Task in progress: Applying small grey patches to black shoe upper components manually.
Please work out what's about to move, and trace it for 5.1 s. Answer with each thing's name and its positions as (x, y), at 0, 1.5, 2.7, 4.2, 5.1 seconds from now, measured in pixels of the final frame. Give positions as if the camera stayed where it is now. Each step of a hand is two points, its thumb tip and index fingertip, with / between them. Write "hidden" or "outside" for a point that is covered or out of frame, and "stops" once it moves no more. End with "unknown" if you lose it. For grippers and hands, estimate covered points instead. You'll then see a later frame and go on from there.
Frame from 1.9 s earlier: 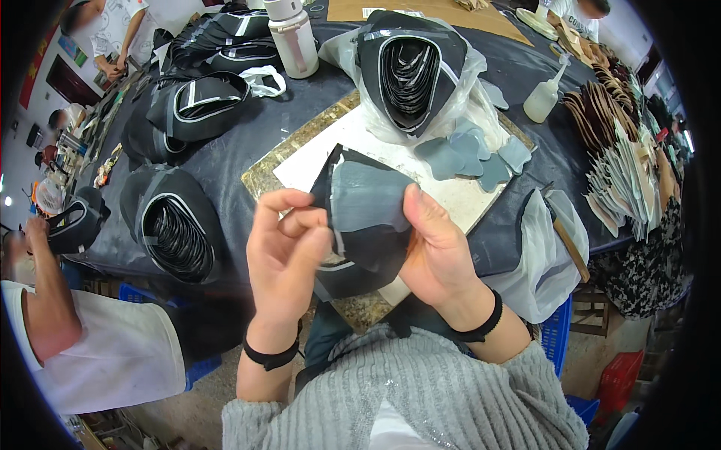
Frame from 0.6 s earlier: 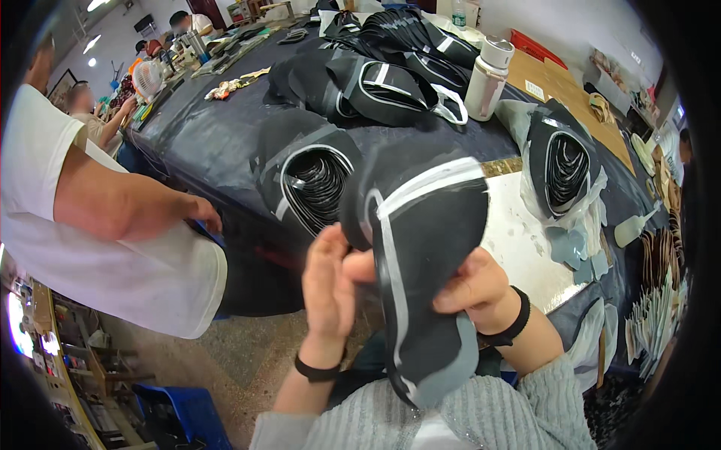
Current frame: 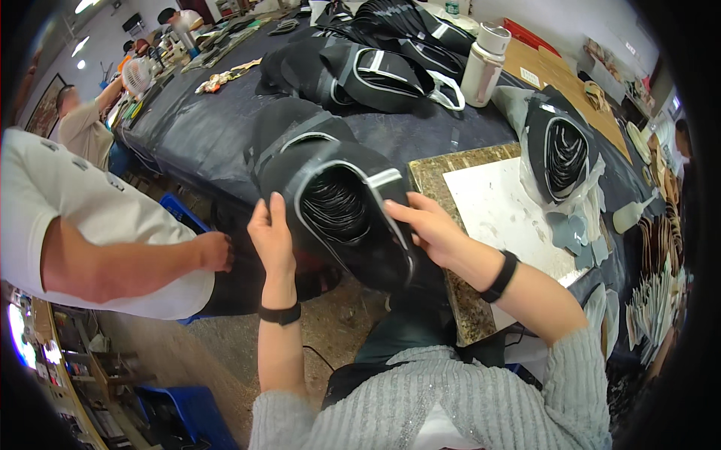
black shoe upper with grey heel patch: (338, 208) (327, 167) stops
black shoe upper: hidden (525, 176) (528, 205) (545, 214) (512, 205)
small grey patch: hidden hidden (558, 258) (545, 265) (533, 230)
left hand: (281, 195)/(282, 192) (497, 267)/(509, 254) (534, 256)/(546, 238) (545, 256)/(536, 254) (514, 262)/(530, 235)
right hand: (392, 200)/(390, 204) (545, 273)/(545, 264) (560, 253)/(558, 251) (566, 258)/(559, 268) (541, 254)/(548, 247)

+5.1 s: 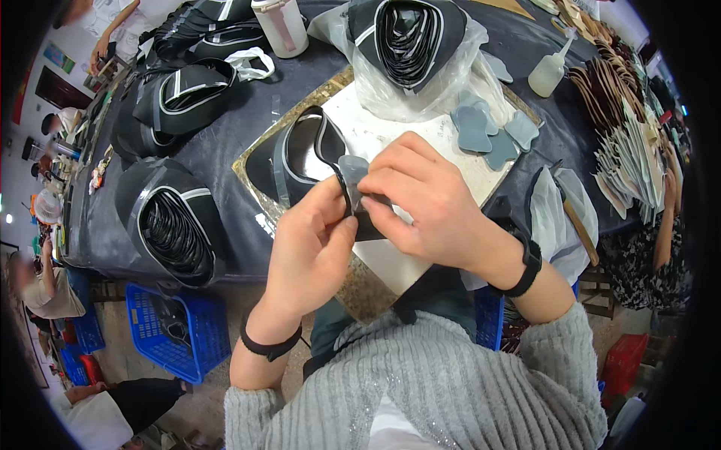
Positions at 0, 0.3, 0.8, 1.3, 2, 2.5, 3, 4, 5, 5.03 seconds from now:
black shoe upper: (302, 169) (297, 171) (296, 164) (306, 167) (323, 174) (299, 186) (337, 196) (281, 177) (288, 172) (288, 172)
small grey patch: (354, 178) (348, 179) (341, 167) (357, 185) (330, 198) (349, 237) (390, 279) (349, 232) (327, 247) (327, 248)
left hand: (350, 226)/(361, 182) (351, 220)/(357, 176) (350, 208)/(356, 177) (357, 203)/(362, 194) (303, 226)/(312, 186) (338, 257)/(353, 231) (374, 294)/(384, 283) (322, 251)/(313, 252) (300, 262)/(289, 247) (293, 257)/(288, 239)
right hand: (379, 202)/(378, 191) (378, 200)/(374, 185) (371, 200)/(369, 182) (389, 162)/(390, 172) (547, 260)/(546, 259) (569, 264)/(571, 267) (392, 270)/(403, 259) (348, 246)/(344, 225) (349, 261)/(342, 247) (348, 263)/(341, 249)

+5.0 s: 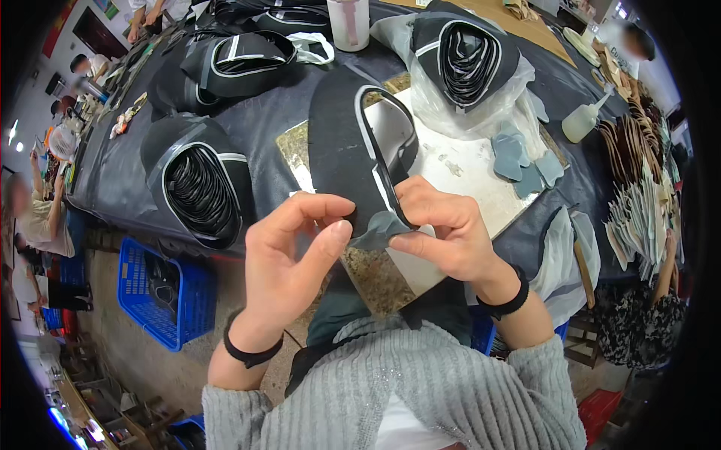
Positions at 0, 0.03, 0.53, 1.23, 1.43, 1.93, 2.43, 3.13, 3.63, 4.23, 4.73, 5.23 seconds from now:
black shoe upper: (358, 152) (359, 152) (359, 153) (361, 160) (362, 164) (357, 159) (351, 162) (360, 162) (373, 180) (356, 137) (369, 143) (371, 161)
small grey patch: (380, 231) (379, 231) (365, 231) (374, 243) (379, 249) (370, 244) (376, 244) (380, 252) (385, 246) (357, 154) (369, 164) (373, 187)
left hand: (355, 239)/(348, 222) (350, 232)/(347, 214) (330, 216)/(323, 212) (366, 232)/(356, 227) (369, 243)/(360, 225) (343, 240)/(346, 215) (357, 260)/(346, 252) (375, 261)/(356, 251) (372, 270)/(356, 246) (311, 147)/(319, 168) (315, 168)/(342, 156) (327, 169)/(365, 157)
right hand: (397, 248)/(394, 234) (395, 250)/(394, 235) (391, 246)/(388, 228) (395, 248)/(388, 235) (398, 250)/(390, 238) (395, 248)/(385, 233) (396, 247)/(385, 236) (401, 252)/(392, 242) (399, 261)/(387, 246) (444, 150)/(432, 150) (413, 183)/(403, 200) (410, 212)/(416, 221)

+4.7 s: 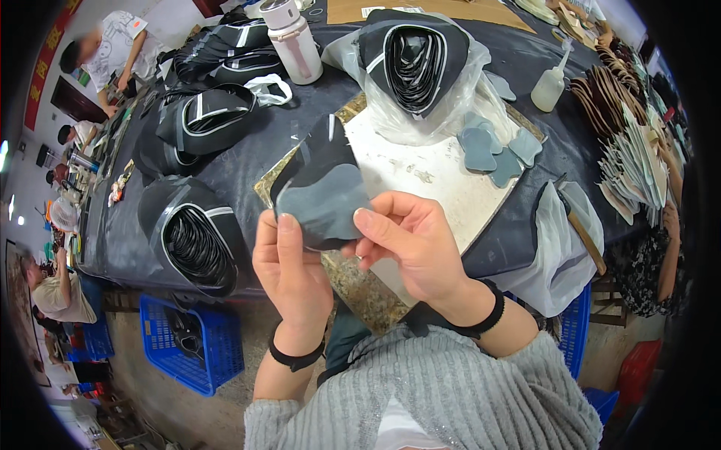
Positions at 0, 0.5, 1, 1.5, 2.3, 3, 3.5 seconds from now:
black shoe upper: (319, 186) (325, 201) (326, 199) (333, 208) (336, 212) (273, 225) (185, 296)
small grey patch: (323, 205) (331, 225) (335, 229) (370, 254) (343, 245) (373, 370) (287, 362)
left hand: (277, 219)/(300, 202) (286, 218)/(322, 197) (304, 230)/(320, 201) (350, 271)/(358, 239) (280, 212)/(325, 202) (297, 312)/(263, 265) (160, 292)/(167, 262)
right hand: (366, 213)/(363, 229) (369, 240)/(379, 246) (370, 219)/(369, 208) (401, 205)/(403, 174) (375, 228)/(381, 248) (261, 380)/(195, 348) (194, 329)/(157, 312)

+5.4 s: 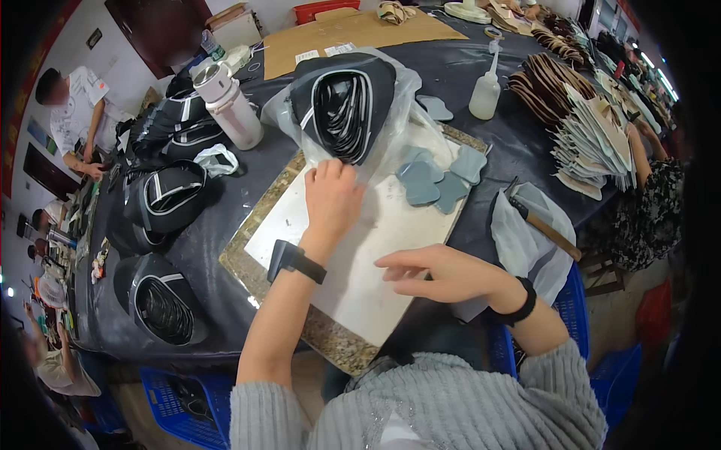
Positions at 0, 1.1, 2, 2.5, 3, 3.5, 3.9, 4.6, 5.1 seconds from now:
black shoe upper: hidden (238, 117) (296, 262) (296, 262) (296, 262) (284, 279) (272, 272) (278, 271) (293, 283)
small grey patch: hidden hidden (452, 184) (419, 244) (361, 249) (374, 256) (343, 270) (329, 271) (321, 263)
left hand: (361, 188)/(353, 177) (189, 75)/(189, 69) (322, 285)/(313, 265) (406, 253)/(407, 245) (340, 254)/(338, 251) (325, 281)/(336, 269) (313, 295)/(332, 270) (309, 277)/(318, 278) (302, 267)/(313, 271)
right hand: (400, 289)/(384, 267) (389, 125)/(378, 131) (457, 183)/(454, 184) (429, 242)/(425, 249) (413, 233)/(407, 206) (371, 256)/(372, 260) (340, 271)/(343, 276) (352, 256)/(359, 253) (354, 256)/(366, 258)

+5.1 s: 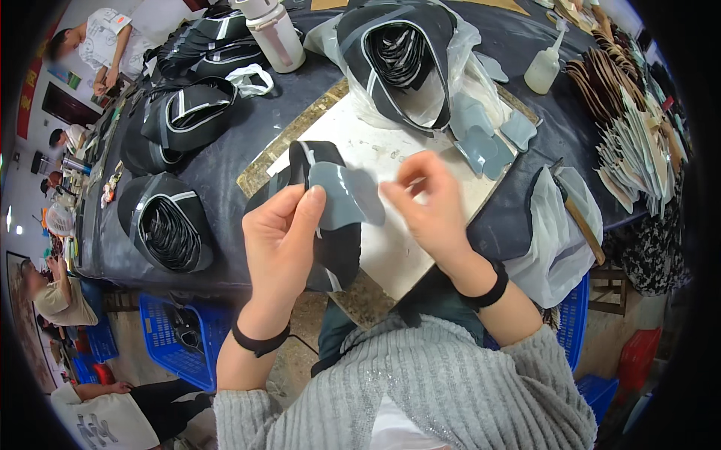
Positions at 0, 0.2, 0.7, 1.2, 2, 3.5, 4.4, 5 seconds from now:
black shoe upper: (310, 214) (312, 211) (313, 205) (306, 204) (316, 228) (314, 204) (326, 208) (305, 203)
small grey patch: (345, 195) (362, 177) (366, 172) (361, 176) (367, 185) (372, 169) (386, 173) (373, 174)
left hand: (323, 196)/(334, 203) (349, 194)/(351, 204) (359, 219)/(367, 195) (352, 223)/(362, 204) (337, 221)/(347, 196) (367, 203)/(369, 187) (366, 221)/(357, 209) (364, 216)/(356, 210)
right hand: (383, 192)/(396, 198) (385, 203)/(391, 194) (385, 207)/(389, 193) (382, 201)/(381, 194) (409, 185)/(400, 175) (393, 189)/(393, 184) (392, 204)/(389, 209) (380, 201)/(378, 204)

